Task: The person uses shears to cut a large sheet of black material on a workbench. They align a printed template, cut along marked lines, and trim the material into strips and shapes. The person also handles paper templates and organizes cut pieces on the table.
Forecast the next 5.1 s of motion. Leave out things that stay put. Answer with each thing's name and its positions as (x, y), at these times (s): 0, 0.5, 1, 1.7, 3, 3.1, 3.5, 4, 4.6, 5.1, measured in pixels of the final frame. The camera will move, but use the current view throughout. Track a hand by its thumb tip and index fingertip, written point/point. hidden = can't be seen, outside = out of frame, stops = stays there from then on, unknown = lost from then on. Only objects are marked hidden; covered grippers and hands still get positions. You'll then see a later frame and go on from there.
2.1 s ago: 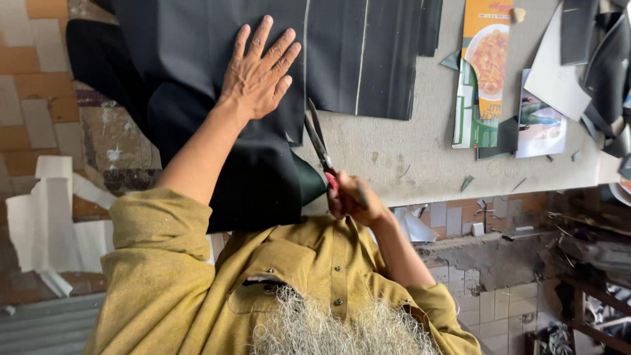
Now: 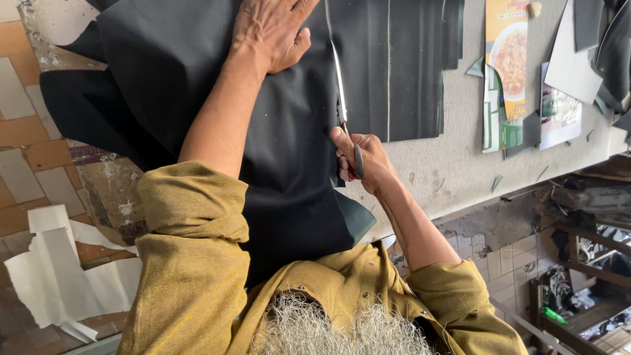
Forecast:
red-handled shears: (344, 120) (343, 98) (339, 69) (342, 30) (405, 212) (412, 214) (437, 209) (488, 159) (493, 152) (493, 152)
large black sheet: hidden (205, 92) (186, 92) (211, 91) (313, 195) stops
black strip with green reverse: hidden hidden hidden hidden (359, 70) (350, 47) (345, 46) (350, 41) (340, 39) (382, 104)
black strip with green reverse: hidden hidden hidden hidden (409, 67) (408, 67) (406, 64) (414, 54) (408, 40) (443, 89)
narrow black offcut: hidden hidden hidden hidden hidden hidden hidden hidden outside (452, 39)
right hand: (336, 128)/(342, 156) (333, 99)/(342, 130) (328, 68)/(338, 103) (328, 27)/(332, 69) (402, 229)/(399, 244) (402, 230)/(398, 242) (416, 215)/(407, 227) (450, 176)/(464, 170) (398, 108)/(393, 105) (424, 164)/(423, 146)

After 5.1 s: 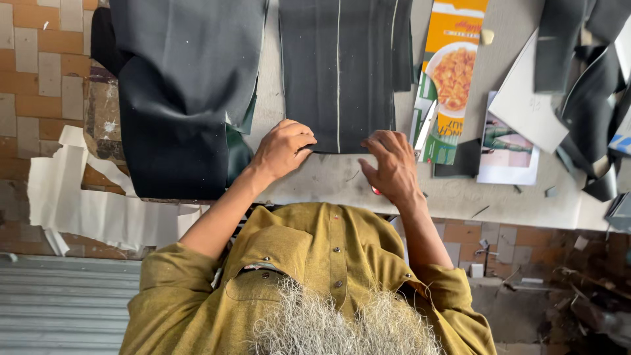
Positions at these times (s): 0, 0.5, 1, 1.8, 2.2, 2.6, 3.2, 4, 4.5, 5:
red-handled shears: (416, 150) (416, 150) (416, 150) (416, 150) (416, 150) (420, 161) (362, 202) (359, 190) (358, 172) (363, 158)
black strip with green reverse: (311, 74) (311, 92) (312, 97) (314, 94) (313, 87) (326, 112) stops
black strip with green reverse: (367, 74) (365, 87) (365, 97) (369, 95) (366, 84) (377, 95) stops
narrow black offcut: (402, 44) (402, 61) (404, 70) (407, 69) (407, 55) (416, 71) stops
left hand: (310, 149)/(314, 140) (293, 152)/(300, 145) (297, 148)/(301, 142) (298, 157)/(300, 149) (332, 87)/(330, 67) (334, 90)/(336, 49) (339, 91)/(340, 51) (344, 91)/(343, 54) (346, 95)/(347, 58) (345, 98)/(343, 61)
right hand: (364, 162)/(364, 143) (352, 154)/(351, 154) (350, 154)/(348, 152) (354, 155)/(349, 151) (381, 172)/(383, 165) (396, 188)/(407, 192) (382, 226)/(364, 241) (348, 211)/(359, 231) (354, 191)/(357, 210) (349, 172)/(356, 195)

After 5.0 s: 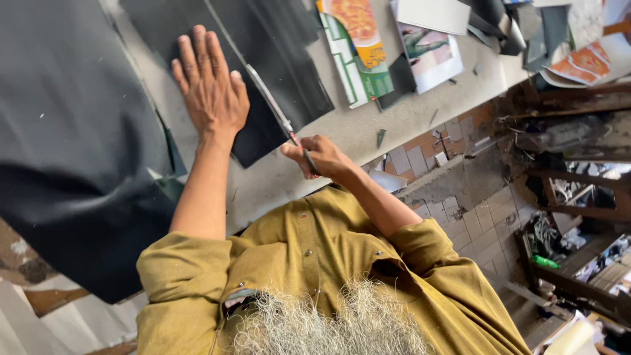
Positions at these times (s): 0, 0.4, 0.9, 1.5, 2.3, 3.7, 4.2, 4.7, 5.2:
red-handled shears: (288, 128) (286, 133) (271, 111) (255, 82) (237, 57) (385, 156) (395, 151) (405, 146) (387, 152)
left hand: (235, 74)/(208, 34) (204, 40)/(196, 33) (207, 32)/outside (209, 30)/outside (207, 35)/outside unknown
right hand: (283, 147)/(303, 164) (276, 156)/(301, 169) (273, 128)/(287, 147) (255, 100)/(277, 123) (230, 70)/(261, 95) (368, 170)/(368, 170) (380, 158)/(376, 153) (387, 154)/(385, 154) (382, 174)/(385, 182)

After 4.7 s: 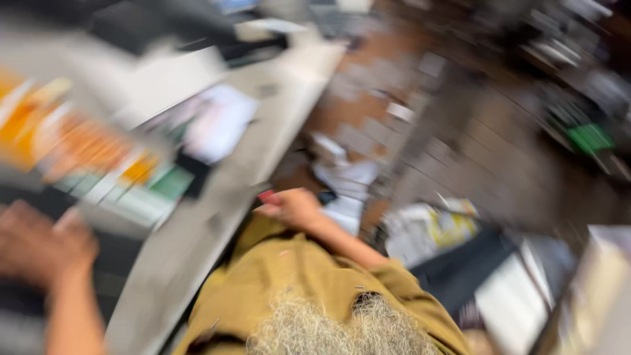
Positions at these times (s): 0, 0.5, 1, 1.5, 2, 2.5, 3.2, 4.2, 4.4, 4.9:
red-handled shears: (264, 197) (250, 216) (195, 239) (139, 218) (128, 220) (109, 212) (86, 199) (35, 183) (65, 169) (120, 132)
black strip with green reverse: (30, 240) (30, 240) (30, 240) (30, 240) (30, 240) (30, 240) (30, 240) (30, 240) (30, 240) (61, 233)
left hand: (71, 212)/(10, 205) (70, 211)/(2, 209) (73, 206)/(19, 197) (74, 210)/(26, 200) (79, 211)/(27, 201) (38, 207)/(6, 181) (52, 211)/outside (58, 206)/outside (55, 211)/outside outside
right hand: (258, 211)/(265, 205) (259, 239)/(278, 235) (206, 238)/(239, 253) (142, 237)/(184, 236) (127, 241)/(170, 237) (105, 235)/(155, 230) (80, 226)/(134, 219) (24, 212)/(84, 204) (65, 204)/(110, 196) (130, 225)/(117, 181)

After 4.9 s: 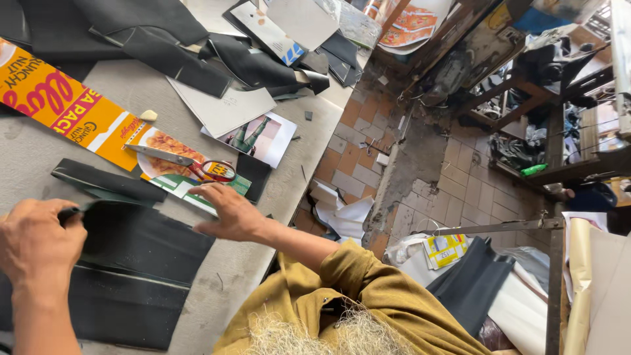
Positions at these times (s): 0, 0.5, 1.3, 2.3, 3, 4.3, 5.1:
black strip with green reverse: (108, 311) (108, 311) (108, 311) (108, 311) (108, 311) (201, 180) (198, 296)
black strip with green reverse: (133, 242) (122, 313) (234, 228) (196, 296) stops
left hand: (78, 218)/(72, 208) outside (216, 354)/(197, 336) outside (63, 323)/(54, 339) outside outside
right hand: (197, 230)/(192, 191) (209, 236)/(215, 229) (254, 142)/(251, 138) (284, 181)/(280, 177) (275, 252)/(272, 250) unknown

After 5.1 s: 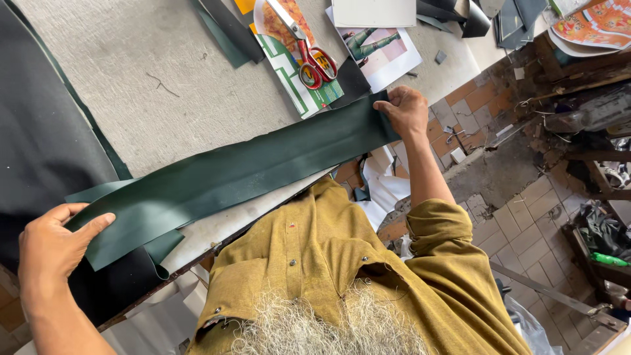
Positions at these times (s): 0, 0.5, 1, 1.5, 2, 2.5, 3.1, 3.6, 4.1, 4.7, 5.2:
red-handled shears: (301, 37) (301, 37) (301, 37) (301, 37) (301, 37) (301, 37) (301, 37) (301, 37) (301, 37) (263, 47) (388, 15)
black strip with green reverse: (242, 173) (240, 170) (331, 129) (237, 184) (254, 177) (337, 130) (431, 32) outside outside stops
black strip with green reverse: (104, 193) (241, 175) (329, 134) (232, 174) (248, 167) (334, 119) (445, 24) outside outside stops
orange cereal-box template: (289, 44) (289, 44) (289, 44) (289, 44) (289, 44) (289, 44) (289, 44) (289, 44) (289, 44) outside (238, 6)
left hand: (110, 217)/(90, 213) (121, 214)/(83, 220) (201, 179)/(192, 167) (150, 194)/(178, 182) (204, 195)/(192, 190) (264, 130)/(258, 127) (260, 126)/(259, 124) (259, 118)/(258, 121) (262, 110)/(260, 112) (272, 108)/(247, 112) (291, 109)/(268, 97)
right hand: (376, 105)/(390, 100) (364, 120)/(395, 122) (468, 52)/(486, 39) (260, 160)/(264, 124) (312, 154)/(314, 141) (417, 121)/(412, 107) (498, 5)/outside outside (422, 51)/(425, 38) (272, 79)/(281, 74) (394, 49)/(394, 46)

